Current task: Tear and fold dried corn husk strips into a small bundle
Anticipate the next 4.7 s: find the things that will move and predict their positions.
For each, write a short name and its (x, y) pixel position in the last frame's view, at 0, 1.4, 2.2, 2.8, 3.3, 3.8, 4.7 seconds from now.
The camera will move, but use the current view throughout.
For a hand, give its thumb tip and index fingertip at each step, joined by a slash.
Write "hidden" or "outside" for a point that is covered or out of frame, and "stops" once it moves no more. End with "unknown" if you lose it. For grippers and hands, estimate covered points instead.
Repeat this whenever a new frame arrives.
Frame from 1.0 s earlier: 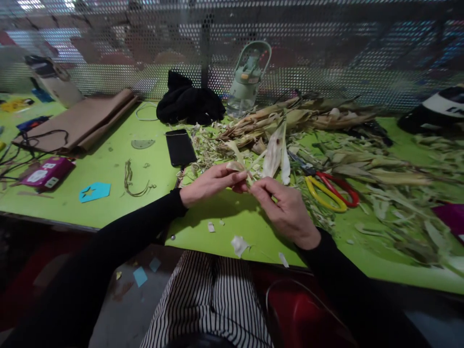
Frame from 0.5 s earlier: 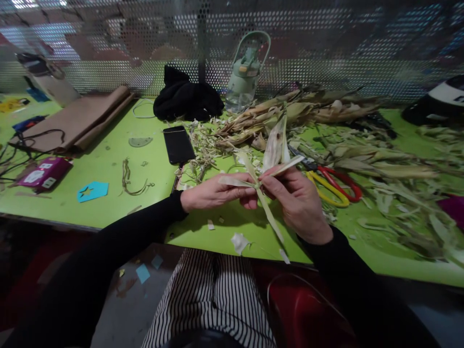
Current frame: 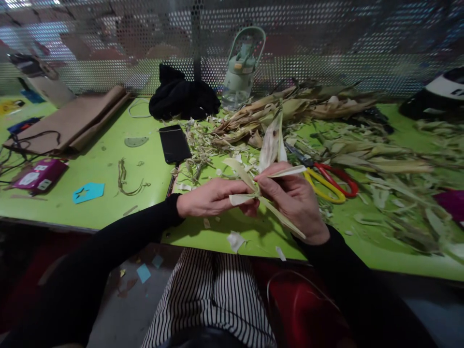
knotted corn husk strips: (257, 192) (241, 164) (239, 165) (236, 168) (238, 164) (243, 169) (243, 169)
left hand: (256, 201)/(252, 212) (243, 167)/(242, 159) (238, 159)/(237, 161) (241, 162)/(238, 167) (238, 167)/(241, 165) (241, 175)/(244, 170) (239, 178)/(245, 171)
right hand: (256, 176)/(257, 184) (239, 182)/(230, 173) (243, 181)/(236, 177) (240, 187)/(230, 187) (239, 186)/(231, 186) (250, 175)/(247, 173) (244, 173)/(248, 172)

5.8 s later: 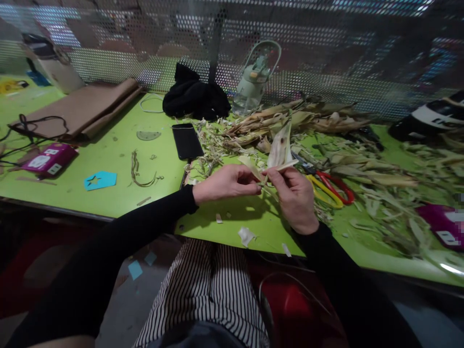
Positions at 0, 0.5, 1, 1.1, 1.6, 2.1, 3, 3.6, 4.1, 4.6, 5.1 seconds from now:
knotted corn husk strips: (262, 177) (263, 177) (259, 175) (259, 175) (258, 188) (256, 188) (258, 166) (251, 174) (255, 177) (251, 172) (257, 176)
left hand: (261, 189)/(257, 190) (266, 191)/(263, 189) (259, 175)/(261, 174) (259, 180)/(260, 179) (253, 190)/(257, 195) (263, 196)/(256, 200) (255, 164)/(255, 166) (249, 185)/(251, 182) (257, 180)/(254, 176) (248, 168)/(248, 164) (257, 185)/(255, 181)
right hand: (267, 169)/(262, 175) (265, 168)/(261, 177) (273, 165)/(263, 172) (269, 167)/(262, 171) (257, 172)/(254, 175) (253, 176)/(259, 179) (263, 172)/(263, 169) (254, 178)/(256, 180) (255, 175)/(258, 175) (256, 177)/(255, 177) (259, 176)/(262, 174)

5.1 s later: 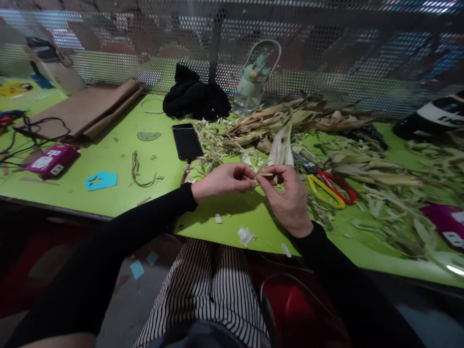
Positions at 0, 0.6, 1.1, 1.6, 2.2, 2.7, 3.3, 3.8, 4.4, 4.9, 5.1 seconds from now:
left hand: (257, 185)/(254, 181) (258, 178)/(251, 176) (257, 186)/(251, 183) (265, 180)/(254, 183) (262, 177)/(257, 181) (255, 187)/(256, 176) (267, 177)/(260, 184) (257, 180)/(255, 182) (253, 184)/(256, 175) (257, 183)/(255, 178) (257, 183)/(256, 178)
right hand: (258, 176)/(262, 173) (257, 177)/(262, 180) (254, 182)/(252, 181) (256, 178)/(265, 163) (262, 176)/(258, 174) (265, 178)/(254, 177) (262, 178)/(256, 179) (255, 177)/(254, 176) (261, 173)/(262, 177) stops

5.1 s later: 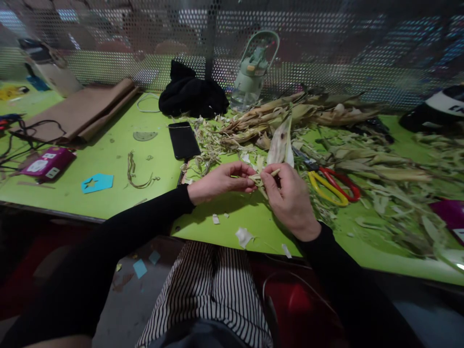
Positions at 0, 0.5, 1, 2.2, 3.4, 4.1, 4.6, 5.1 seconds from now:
left hand: (255, 182)/(254, 177) (258, 178)/(257, 176) (257, 184)/(259, 183) (257, 184)/(257, 174) (253, 171)/(248, 172) (258, 187)/(261, 180) (258, 191)/(261, 188) (257, 178)/(258, 173)
right hand: (262, 172)/(263, 176) (265, 173)/(267, 178) (262, 179)/(266, 188) (269, 168)/(273, 171) (257, 175)/(261, 185) (256, 170)/(258, 176) (265, 166)/(267, 169) (261, 170)/(259, 176)

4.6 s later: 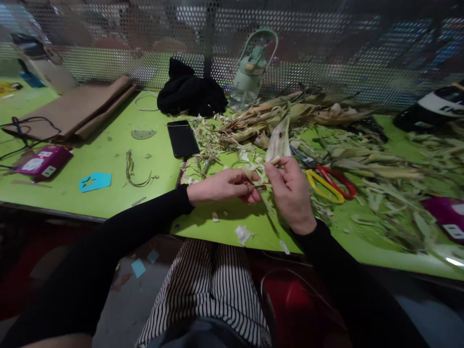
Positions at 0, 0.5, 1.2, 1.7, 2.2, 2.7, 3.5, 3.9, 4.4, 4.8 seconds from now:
knotted corn husk strips: (261, 182) (257, 175) (259, 177) (259, 173) (263, 170) (256, 172) (253, 172) (255, 175) stops
left hand: (256, 188)/(260, 186) (256, 176)/(257, 171) (258, 178)/(257, 171) (259, 165)/(249, 171) (262, 167)/(252, 173) (260, 175)/(250, 178) (252, 175)/(249, 177) (256, 180)/(256, 173) (260, 182)/(254, 187) (253, 169)/(256, 181)
right hand: (264, 164)/(266, 167) (260, 168)/(258, 174) (254, 174)/(259, 173) (254, 176)/(256, 174) (263, 167)/(266, 163) (259, 166)/(260, 168) (253, 175)/(253, 171) (254, 170)/(259, 169) (254, 171)/(262, 178) (268, 159)/(266, 170)

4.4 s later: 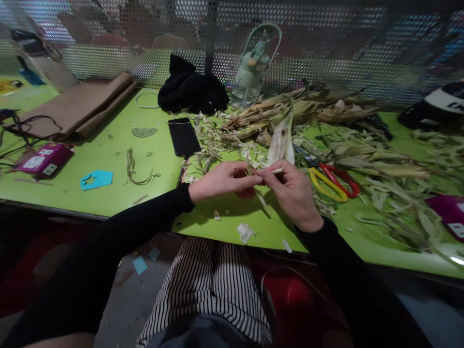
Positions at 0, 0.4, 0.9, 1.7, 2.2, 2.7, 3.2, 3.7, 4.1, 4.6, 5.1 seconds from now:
knotted corn husk strips: (257, 177) (256, 174) (255, 174) (253, 177) (257, 182) (259, 171) (251, 169) (255, 171) (252, 167) (254, 174) (253, 168)
left hand: (263, 180)/(256, 185) (255, 167)/(258, 179) (263, 180)/(253, 180) (252, 187)/(255, 190) (258, 190)/(257, 195) (253, 173)/(260, 174) (253, 174)/(252, 169) (255, 171)/(248, 183) (252, 165)/(248, 169) (255, 175)/(246, 177) (255, 169)/(247, 170)
right hand: (257, 169)/(265, 176) (272, 156)/(268, 168) (254, 173)/(263, 187) (252, 173)/(254, 177) (253, 171)/(255, 173) (273, 152)/(266, 154) (252, 173)/(250, 178) (255, 173)/(257, 185) (250, 173)/(249, 180) (257, 169)/(256, 166) (252, 172)/(251, 173)

